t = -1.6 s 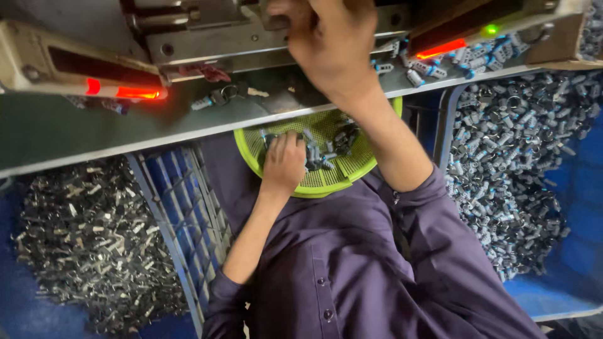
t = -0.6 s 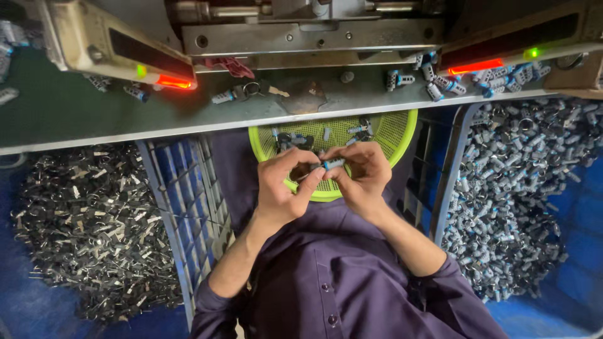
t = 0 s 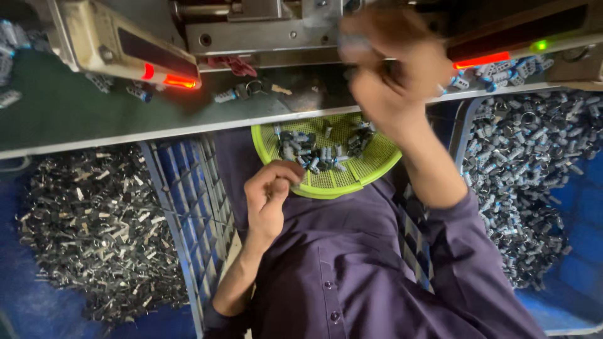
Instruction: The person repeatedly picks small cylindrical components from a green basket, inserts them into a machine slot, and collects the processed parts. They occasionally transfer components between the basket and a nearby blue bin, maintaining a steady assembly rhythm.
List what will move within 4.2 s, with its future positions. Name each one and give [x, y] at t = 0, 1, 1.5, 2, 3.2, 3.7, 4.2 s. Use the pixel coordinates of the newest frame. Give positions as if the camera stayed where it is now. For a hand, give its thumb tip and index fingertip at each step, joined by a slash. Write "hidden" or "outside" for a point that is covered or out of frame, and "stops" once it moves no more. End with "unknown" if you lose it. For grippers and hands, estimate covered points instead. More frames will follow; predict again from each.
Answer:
grey and blue lock cylinder: hidden [326, 177] [367, 81] hidden hidden hidden hidden
left hand: [291, 177]/[298, 175] [316, 181]/[314, 175] [307, 170]/[304, 164] [302, 157]/[312, 146] [304, 185]/[313, 173] [294, 185]/[303, 197] [325, 163]/[299, 122]
right hand: [361, 49]/[373, 40] [324, 183]/[343, 168] [352, 89]/[368, 85] [353, 40]/[340, 34] [328, 173]/[335, 163] [354, 46]/[354, 40] [360, 56]/[343, 51]

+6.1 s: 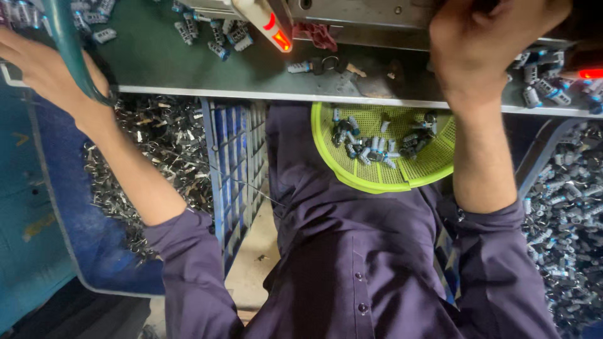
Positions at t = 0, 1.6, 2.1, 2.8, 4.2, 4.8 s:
left hand: [65, 38]/outside [26, 109]/[47, 110] [344, 152]/[347, 135] [360, 148]/[359, 144] [345, 136]/[352, 138] [325, 124]/[323, 117]
right hand: [471, 1]/[480, 3] [351, 145]/[333, 123] [358, 151]/[358, 130] [381, 151]/[375, 135] [419, 3]/outside [345, 146]/[349, 140]

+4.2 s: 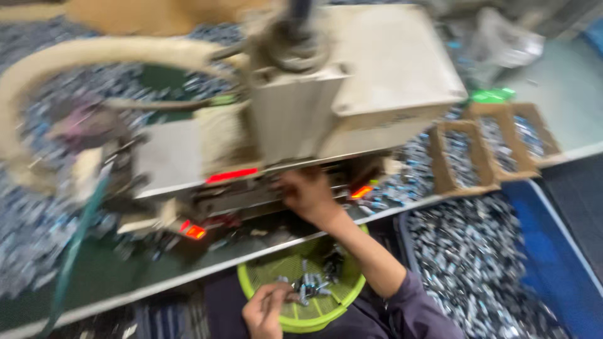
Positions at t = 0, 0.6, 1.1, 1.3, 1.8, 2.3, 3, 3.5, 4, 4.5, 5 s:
grey and blue lock cylinder: hidden [273, 291] [276, 284] [293, 257] [276, 176] [267, 174] [264, 171] hidden hidden hidden hidden
grey and blue lock cylinder: hidden hidden hidden hidden hidden hidden hidden [311, 283] [316, 270] [279, 175] [276, 178]
black-headed keys on ring: hidden [262, 291] [252, 304] hidden hidden hidden hidden hidden hidden hidden hidden
left hand: [280, 287]/[287, 287] [263, 286]/[258, 280] [263, 296]/[261, 289] outside/[218, 328] [268, 303]/[273, 295] [321, 270]/[315, 258] [313, 270]/[308, 262] [309, 287]/[303, 276] [300, 304]/[305, 291] [291, 298]/[301, 303] [268, 304]/[279, 310]
right hand: [286, 186]/[277, 177] [280, 295]/[282, 288] [278, 281]/[294, 271] [290, 259]/[304, 250] [290, 191]/[283, 181] [285, 183]/[272, 169] [280, 185]/[264, 173] [317, 279]/[316, 270] [316, 272]/[322, 263] [294, 177]/[287, 175] [292, 279]/[289, 266]

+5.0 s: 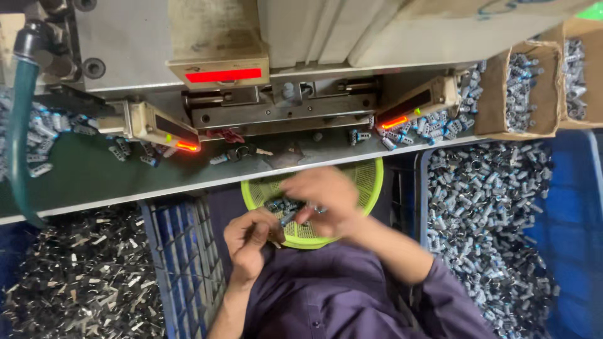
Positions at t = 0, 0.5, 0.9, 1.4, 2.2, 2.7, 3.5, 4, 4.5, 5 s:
grey and blue lock cylinder: hidden hidden hidden hidden hidden [310, 214] [294, 84] [295, 89] [295, 89] hidden
grey and blue lock cylinder: hidden hidden hidden hidden hidden hidden hidden hidden [294, 211] [306, 221]
black-headed keys on ring: hidden [280, 214] [258, 271] hidden hidden hidden hidden hidden hidden hidden
left hand: [268, 223]/[279, 229] [288, 215]/[284, 212] [267, 259]/[263, 254] [265, 246]/[272, 232] [284, 214]/[284, 207] [297, 223]/[294, 216] [287, 224]/[287, 218] [283, 230]/[280, 233] [287, 221]/[279, 214] [291, 225]/[286, 218]
right hand: [295, 204]/[293, 191] [303, 209]/[309, 196] [300, 203]/[311, 195] [307, 85]/[304, 82] [305, 212]/[303, 197] [312, 218]/[317, 206] [316, 94]/[307, 90] [290, 214]/[287, 196] [302, 216]/[302, 210] [301, 221]/[313, 210]

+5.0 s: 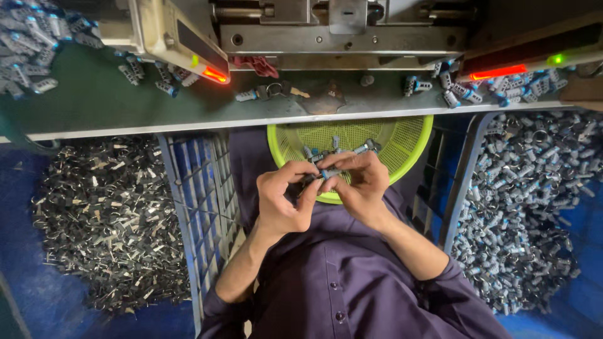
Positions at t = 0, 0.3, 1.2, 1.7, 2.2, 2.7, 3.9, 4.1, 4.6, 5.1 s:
grey and blue lock cylinder: [330, 173] [346, 155] [383, 151] [406, 43] [370, 4] [375, 12] hidden hidden hidden hidden
grey and blue lock cylinder: hidden hidden hidden hidden hidden hidden [342, 166] [366, 152] [348, 177] [348, 190]
black-headed keys on ring: hidden hidden hidden hidden hidden hidden [317, 176] [300, 203] [307, 196] [313, 209]
left hand: [318, 179]/[314, 171] [191, 214]/[218, 215] [307, 154]/[301, 153] [333, 169]/[330, 159] [330, 172]/[331, 167] [338, 169]/[336, 161] [334, 172]/[327, 169] [319, 199]/[310, 193] [345, 187]/[338, 167] [347, 196]/[349, 179]
right hand: [327, 174]/[342, 164] [343, 152]/[354, 147] [375, 148]/[390, 142] [400, 46]/[420, 43] [382, 2]/outside [355, 165]/[350, 161] [342, 163]/[359, 161] [363, 157]/[377, 153] [354, 183]/[355, 169] [350, 192]/[353, 183]

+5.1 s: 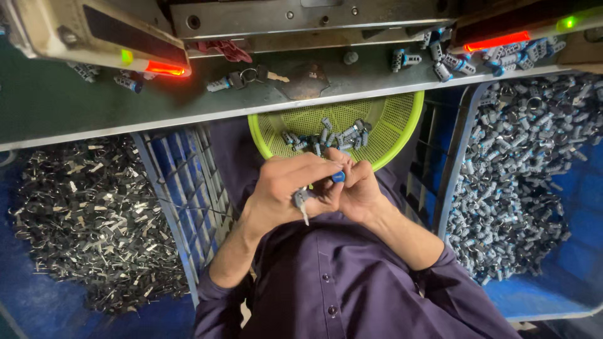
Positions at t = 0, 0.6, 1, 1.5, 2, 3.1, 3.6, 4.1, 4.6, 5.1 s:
grey and blue lock cylinder: [338, 176] [360, 52] outside outside hidden hidden hidden hidden hidden hidden
grey and blue lock cylinder: hidden hidden hidden hidden [323, 149] outside outside outside outside hidden
black-headed keys on ring: [302, 201] [248, 169] [259, 175] [268, 195] hidden hidden hidden hidden hidden hidden
left hand: [338, 184]/[338, 167] [275, 155]/[284, 166] [290, 161]/[283, 181] [305, 164]/[297, 168] [307, 164]/[300, 159] unknown
right hand: [342, 177]/[344, 167] [368, 53]/[383, 52] outside [310, 159]/[300, 151] [331, 146]/[340, 135] outside outside outside [340, 90]/[328, 94] [309, 154]/[311, 133]

